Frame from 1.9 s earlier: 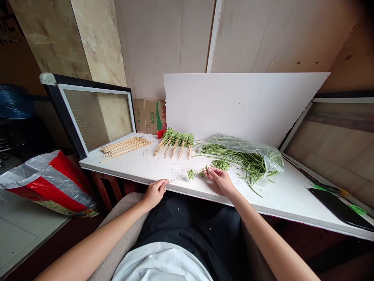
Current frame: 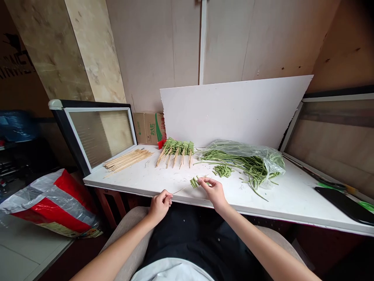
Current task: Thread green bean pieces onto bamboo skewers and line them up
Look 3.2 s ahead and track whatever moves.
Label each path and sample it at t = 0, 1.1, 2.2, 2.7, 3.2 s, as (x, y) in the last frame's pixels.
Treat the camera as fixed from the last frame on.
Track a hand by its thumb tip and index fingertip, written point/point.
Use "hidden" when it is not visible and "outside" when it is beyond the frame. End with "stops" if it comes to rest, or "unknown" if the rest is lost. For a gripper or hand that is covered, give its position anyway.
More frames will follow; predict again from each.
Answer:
short green bean piece: (198, 179) (192, 187) (187, 183) stops
right hand: (199, 179)/(199, 182) (193, 186)/(193, 189) (214, 184)/(209, 173) (211, 183)/(210, 184) (207, 178)/(203, 178)

